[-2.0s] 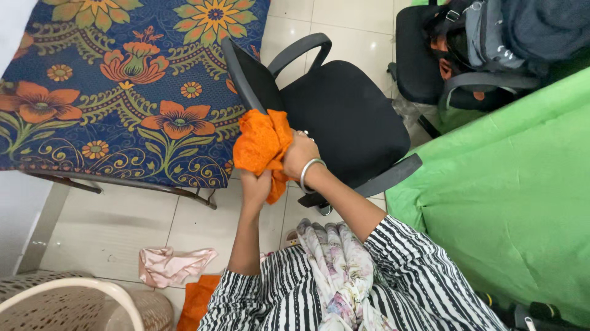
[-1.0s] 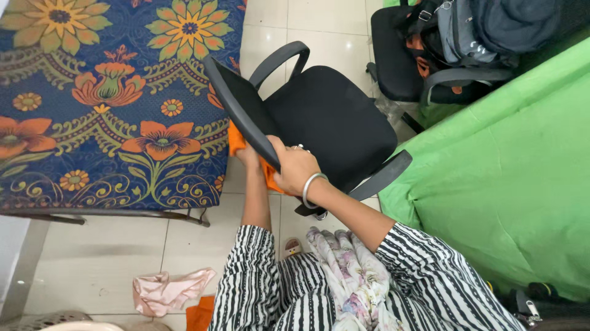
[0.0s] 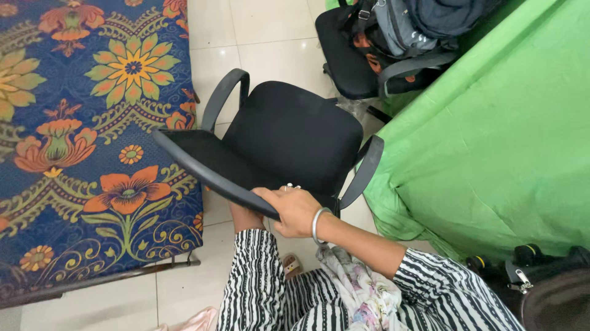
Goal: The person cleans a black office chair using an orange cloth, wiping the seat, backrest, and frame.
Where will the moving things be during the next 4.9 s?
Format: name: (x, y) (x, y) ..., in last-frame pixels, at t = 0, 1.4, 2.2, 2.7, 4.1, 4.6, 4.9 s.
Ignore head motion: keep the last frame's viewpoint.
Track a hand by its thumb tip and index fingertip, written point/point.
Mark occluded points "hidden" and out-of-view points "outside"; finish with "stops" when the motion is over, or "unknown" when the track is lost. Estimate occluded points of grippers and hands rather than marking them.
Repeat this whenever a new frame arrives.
orange cloth: hidden (243, 202) (169, 178) (278, 197) (350, 202) (354, 189) (371, 173)
black mesh-back office chair: (277, 147) (288, 152) (294, 161) (320, 137) (328, 157) (315, 160) (317, 169)
left hand: (220, 169)/(219, 162) (300, 208)/(286, 188) (198, 151)/(170, 145) (331, 187)/(313, 173) (325, 181)/(316, 179) (299, 182)/(291, 180) (304, 192)/(295, 188)
right hand: (276, 219)/(255, 190) (319, 223)/(313, 204) (320, 222)/(299, 201) (339, 224)/(334, 157) (365, 196)/(357, 180) (367, 180)/(354, 170) (373, 165)/(368, 149)

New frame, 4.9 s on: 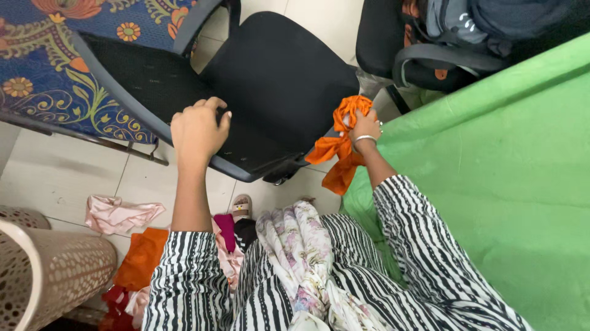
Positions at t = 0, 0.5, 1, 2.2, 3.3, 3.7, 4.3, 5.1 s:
orange cloth: (345, 138) (302, 145) (335, 140) (274, 171) (292, 180) (274, 170) (277, 182) (272, 163)
black mesh-back office chair: (254, 97) (233, 88) (231, 90) (221, 95) (210, 97) (236, 77) (256, 77) (265, 69)
left hand: (228, 113)/(221, 106) (174, 99)/(164, 81) (119, 84)/(87, 52) (102, 30)/(91, 8) (95, 14)/(91, 3) (225, 141)/(218, 119) (235, 154)/(224, 135) (225, 139)/(221, 122)
right hand: (351, 130)/(354, 111) (316, 156)/(303, 139) (336, 150)/(334, 132) (275, 186)/(263, 166) (289, 182)/(302, 164) (277, 183)/(282, 162) (275, 197)/(276, 185) (273, 172)/(285, 155)

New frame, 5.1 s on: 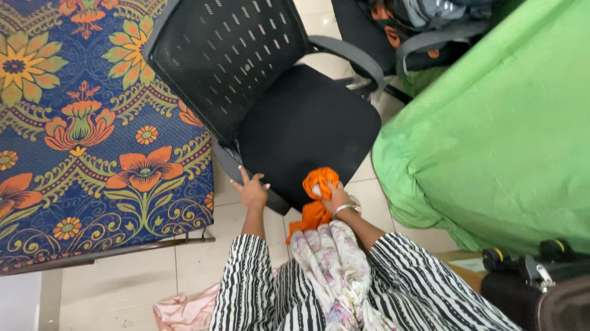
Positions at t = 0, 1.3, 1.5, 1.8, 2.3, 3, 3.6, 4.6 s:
orange cloth: (318, 191) (322, 187) (334, 152) (306, 141) (303, 140) (266, 157) (325, 150) (323, 173)
black mesh-back office chair: (281, 115) (291, 121) (286, 119) (279, 112) (282, 108) (299, 113) (306, 115) (307, 91)
left hand: (269, 187)/(260, 174) (310, 200)/(271, 204) (311, 198)/(269, 202) (312, 201)/(270, 204) (307, 197)/(268, 197) (301, 206)/(277, 195) (309, 206)/(270, 198) (288, 191)/(283, 170)
right hand: (323, 198)/(326, 179) (330, 184)/(311, 181) (340, 136)/(324, 129) (298, 139)/(295, 137) (308, 149)/(300, 144) (270, 184)/(259, 185) (326, 158)/(331, 151) (333, 179)/(328, 166)

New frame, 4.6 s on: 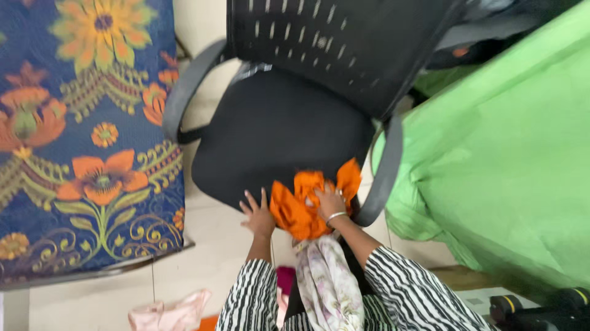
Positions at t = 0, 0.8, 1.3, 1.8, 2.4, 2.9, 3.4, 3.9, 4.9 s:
orange cloth: (309, 198) (362, 208) (420, 122) (373, 188) (347, 187) (341, 189) (319, 219) (323, 234) (513, 82)
black mesh-back office chair: (295, 106) (289, 134) (289, 134) (293, 144) (290, 128) (291, 138) (284, 157) (303, 163) (335, 181)
left hand: (267, 214)/(263, 190) (354, 219)/(335, 195) (385, 144)/(384, 127) (362, 203)/(355, 190) (349, 212)/(325, 206) (341, 230)/(319, 211) (304, 265)/(291, 241) (302, 244)/(295, 240) (413, 186)/(398, 161)
right hand: (320, 206)/(315, 189) (370, 211)/(367, 194) (423, 159)/(443, 130) (366, 208)/(368, 180) (361, 206)/(359, 181) (351, 204)/(349, 181) (339, 226)/(323, 206) (344, 249)/(332, 230) (490, 128)/(522, 84)

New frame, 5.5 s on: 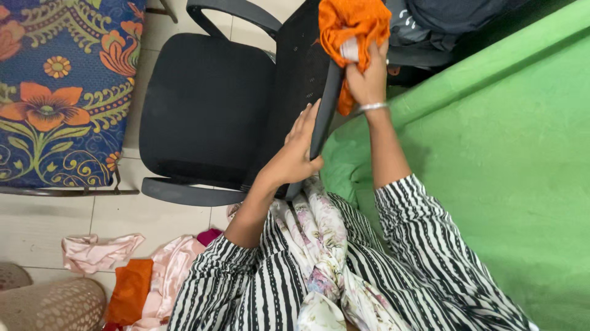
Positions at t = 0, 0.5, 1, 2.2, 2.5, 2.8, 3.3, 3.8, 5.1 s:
orange cloth: (353, 32) (321, 31) (348, 25) (294, 118) (270, 148) (270, 147) (280, 121) (249, 156) (85, 137)
black mesh-back office chair: (249, 115) (253, 101) (256, 98) (219, 121) (207, 123) (192, 116) (167, 116) (168, 107) (105, 136)
left hand: (320, 160)/(315, 104) (288, 178)/(295, 119) (267, 196)/(279, 145) (290, 174)/(279, 149) (236, 203)/(241, 173) (174, 162)/(162, 156) (100, 150)/(72, 139) (59, 136)/(44, 122) (3, 188)/outside
right hand: (351, 61)/(359, 34) (327, 70)/(319, 39) (352, 52)/(360, 19) (312, 138)/(298, 110) (282, 155)/(268, 134) (270, 148)/(271, 140) (281, 115)/(277, 109) (261, 162)/(252, 151) (103, 151)/(81, 133)

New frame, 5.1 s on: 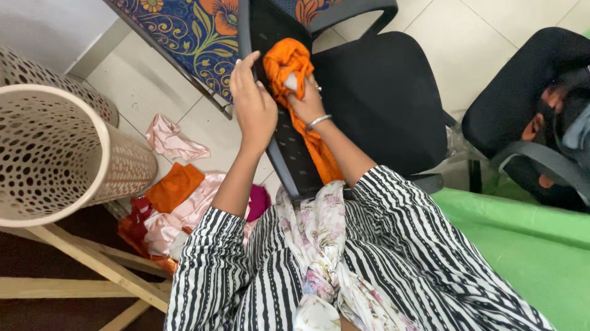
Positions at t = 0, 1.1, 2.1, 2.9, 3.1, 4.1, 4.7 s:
orange cloth: (290, 78) (318, 63) (304, 68) (324, 104) (304, 86) (267, 99) (306, 139)
black mesh-back office chair: (346, 101) (343, 79) (344, 80) (348, 77) (346, 79) (330, 105) (331, 105)
left hand: (258, 88)/(255, 55) (266, 54)/(259, 5) (277, 59)/(274, 32) (274, 63)/(269, 38) (275, 59)/(270, 34) (248, 22)/outside (255, 30)/(253, 16)
right hand: (291, 96)/(290, 74) (305, 70)/(316, 51) (297, 91)/(301, 67) (313, 115)/(321, 105) (296, 106)/(299, 92) (257, 127)/(262, 108) (298, 149)/(305, 138)

